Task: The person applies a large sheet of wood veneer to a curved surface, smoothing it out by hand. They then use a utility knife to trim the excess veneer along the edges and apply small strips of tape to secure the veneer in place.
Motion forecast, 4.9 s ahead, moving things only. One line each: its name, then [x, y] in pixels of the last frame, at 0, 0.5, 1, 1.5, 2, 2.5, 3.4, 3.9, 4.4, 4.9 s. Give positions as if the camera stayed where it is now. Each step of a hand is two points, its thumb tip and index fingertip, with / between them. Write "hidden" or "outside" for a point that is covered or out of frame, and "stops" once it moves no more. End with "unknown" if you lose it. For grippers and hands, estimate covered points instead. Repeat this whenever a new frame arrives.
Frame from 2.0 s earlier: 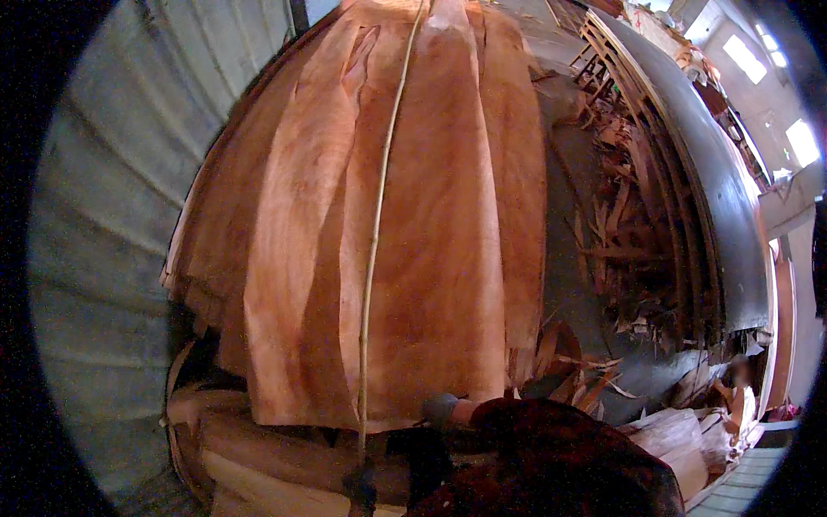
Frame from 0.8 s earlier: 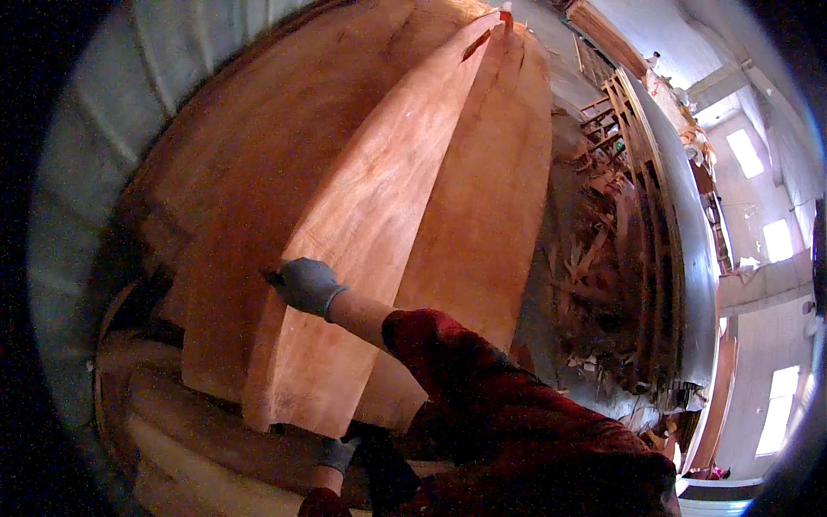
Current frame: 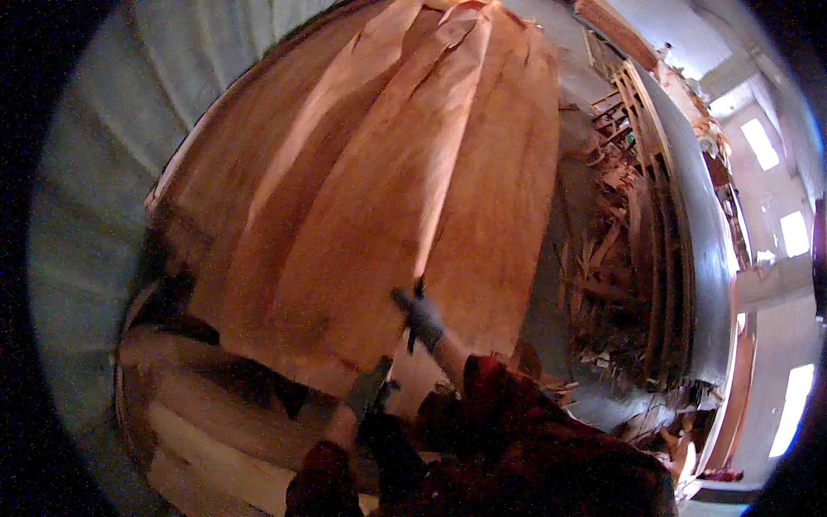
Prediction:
large wood veneer sheet: [355, 207] [414, 221] [437, 194] [508, 147] [601, 209] [674, 307] [745, 318] [731, 293] [741, 313] [736, 313]
long thin bamboo stick: [386, 379] [492, 370] [503, 375] [581, 412] [646, 437] hidden hidden hidden [736, 398] [716, 400]
black utility knife: [417, 295] [516, 262] [520, 282] [550, 282] hidden hidden hidden [725, 366] [750, 350] [738, 353]
left hand: [388, 368]/[392, 381] [320, 346]/[293, 338] [384, 310]/[367, 283] [527, 346]/[520, 334] [547, 283]/[537, 281] [650, 348]/[646, 345] [741, 299]/[729, 295] [725, 285]/[709, 271] [724, 322]/[715, 317] [722, 342]/[720, 347]
right hand: [390, 292]/[403, 286] [492, 271]/[490, 264] [500, 286]/[502, 273] [534, 284]/[528, 286] [636, 374]/[638, 369] [644, 481]/[651, 481] [710, 413]/[708, 418] [721, 363]/[719, 358] [745, 352]/[743, 344] [724, 361]/[726, 355]

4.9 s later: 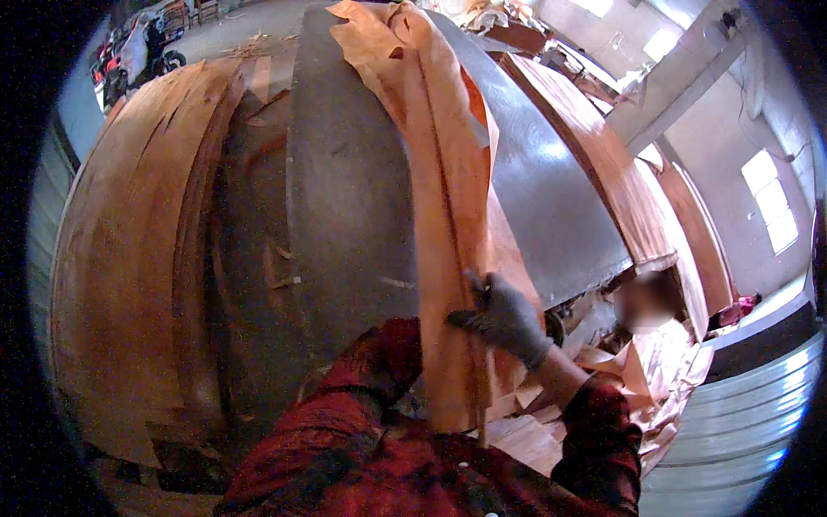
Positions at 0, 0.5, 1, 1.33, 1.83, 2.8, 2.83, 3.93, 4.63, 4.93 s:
large wood veneer sheet: [450, 187] [436, 150] [439, 200] [450, 221] [460, 229] [433, 214] [441, 207] [470, 213] [442, 197] [434, 221]
long thin bamboo stick: [482, 414] [470, 411] [575, 401] [593, 387] [577, 376] [546, 356] [552, 352] hidden hidden [533, 321]
black utility knife: [515, 264] [481, 290] [572, 264] [591, 293] [581, 293] [562, 292] [569, 284] [542, 309] [551, 259] [548, 306]
left hand: [468, 262]/[491, 264] [404, 236]/[446, 235] [382, 294]/[383, 293] [323, 301]/[327, 300] [362, 297]/[346, 291] [295, 263]/[295, 267] [297, 249]/[298, 255] [399, 213]/[375, 196] [309, 261]/[310, 264] [272, 284]/[255, 271]
right hand: [455, 315]/[482, 287] [461, 304]/[469, 297] [548, 290]/[545, 273] [571, 300]/[564, 291] [521, 351]/[515, 343] [538, 308]/[540, 297] [541, 300]/[543, 288] [522, 316]/[521, 309] [539, 268]/[534, 257] [540, 301]/[546, 301]

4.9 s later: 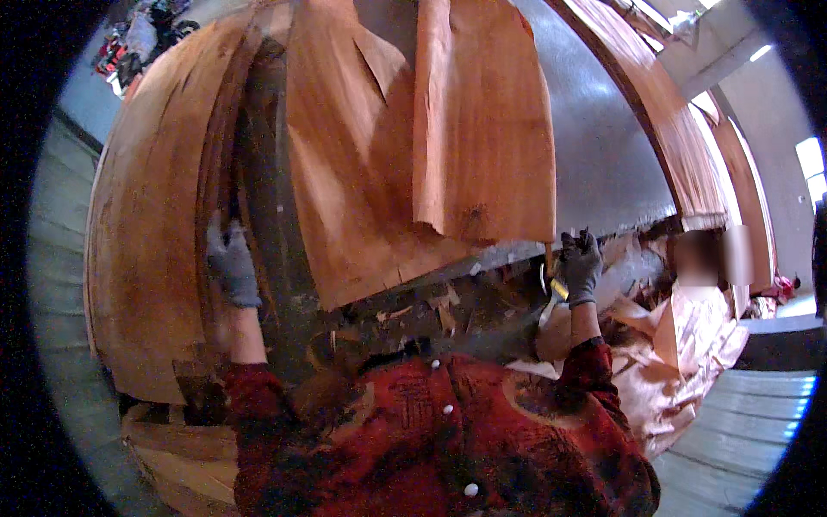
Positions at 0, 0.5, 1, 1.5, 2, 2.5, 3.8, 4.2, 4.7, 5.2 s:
large wood veneer sheet: [420, 136] [440, 93] [552, 85] [552, 99] [546, 151] [447, 197] [558, 138] [534, 125] [482, 110] [474, 112]
long thin bamboo stick: [549, 258] [513, 257] [494, 146] [505, 88] [572, 124] [537, 136] [629, 131] [619, 109] [592, 85] [591, 88]
left hand: [240, 220]/[227, 210] [435, 204]/[406, 167] [621, 180]/[620, 157] [620, 246]/[618, 234] [512, 193]/[479, 154] [505, 225]/[487, 196] [552, 273]/[545, 258] [473, 315]/[469, 312] [349, 299]/[350, 290] [387, 335]/[388, 323]
right hand: [558, 234]/[566, 235] [508, 275]/[504, 271] [490, 277]/[476, 273] [527, 277]/[516, 276] [614, 275]/[590, 269] [563, 292]/[557, 290] [636, 259]/[633, 258] [635, 254]/[637, 245] [585, 215]/[588, 220] [618, 232]/[626, 227]

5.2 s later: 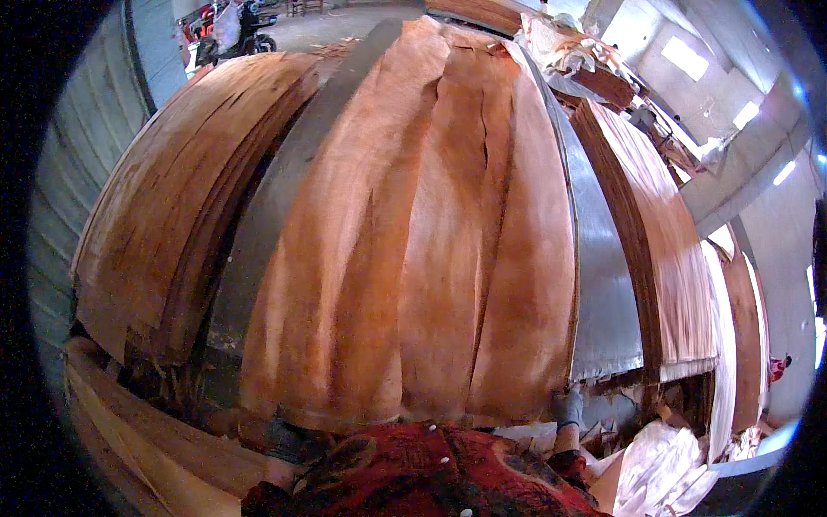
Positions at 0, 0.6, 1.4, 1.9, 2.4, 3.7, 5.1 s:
large wood veneer sheet: [426, 233] [421, 219] [424, 227] [405, 213] [397, 196] [408, 234] [397, 251]
long thin bamboo stick: [575, 226] [582, 210] [590, 220] [573, 210] [563, 186] [583, 310] [606, 309]
left hand: [273, 400]/[282, 393] [255, 342]/[268, 335] [270, 385]/[276, 372] [221, 312]/[240, 310] [225, 312]/[237, 308] [447, 342]/[418, 304] [440, 364]/[416, 339]
right hand: [559, 388]/[572, 384] [576, 359]/[582, 354] [579, 381]/[585, 374] [540, 343]/[544, 339] [545, 315]/[553, 307] [554, 423]/[553, 424] [554, 414]/[556, 413]

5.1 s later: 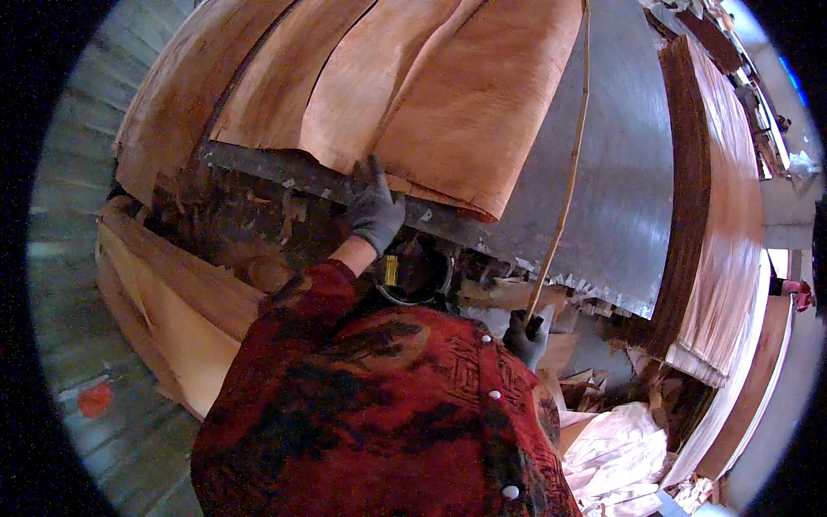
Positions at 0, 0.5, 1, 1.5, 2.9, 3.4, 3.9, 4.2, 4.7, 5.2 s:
large wood veneer sheet: [401, 84] [415, 50] [455, 30] [497, 41] [517, 75] [517, 75] [480, 83] [486, 79] [500, 61] [485, 49]
long thin bamboo stick: [578, 142] [584, 127] [630, 131] [548, 291] [730, 275] [748, 287] [736, 277] stops
black utility knife: hidden hidden hidden hidden hidden hidden [536, 337] [533, 316] hidden hidden
left hand: [396, 196]/[368, 155] [433, 164]/[403, 132] [475, 104]/[476, 82] [645, 243]/[670, 233] [488, 215]/[500, 183] [429, 211]/[424, 174] [302, 143]/[284, 148] [303, 137]/[310, 137] [304, 124]/[313, 131] [291, 136]/[295, 137]
right hand: [514, 315]/[519, 315] [508, 315]/[511, 317] [496, 315]/[495, 314] [471, 301]/[477, 292] [590, 392]/[588, 392] [698, 346]/[699, 345] [564, 296]/[561, 286] [581, 288]/[571, 285] [525, 264]/[522, 260] [520, 249]/[512, 247]

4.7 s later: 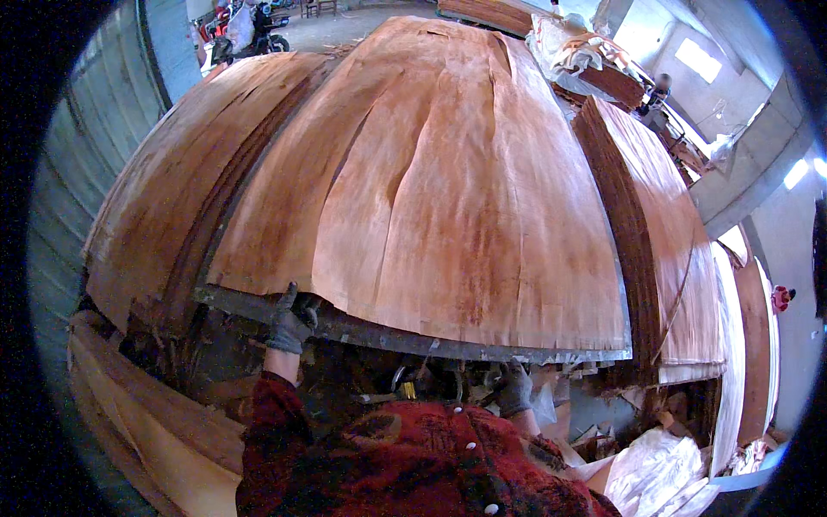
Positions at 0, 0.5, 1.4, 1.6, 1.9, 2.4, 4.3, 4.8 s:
large wood veneer sheet: [433, 187] [418, 179] [449, 212] [426, 219] [418, 213] [427, 193] [422, 187] [434, 196]
left hand: [289, 284]/[299, 290] [272, 294]/[276, 295] [247, 274]/[255, 278] [234, 256]/[233, 269] [229, 240]/[228, 252] [263, 297]/[265, 299] [279, 307]/[280, 312] [272, 302]/[264, 305]
right hand: [511, 359]/[507, 357] [504, 349]/[496, 349] [516, 348]/[508, 348] [516, 353]/[511, 350] [519, 337]/[505, 336] [525, 354]/[519, 356] [528, 340]/[529, 350] [518, 348]/[516, 351]

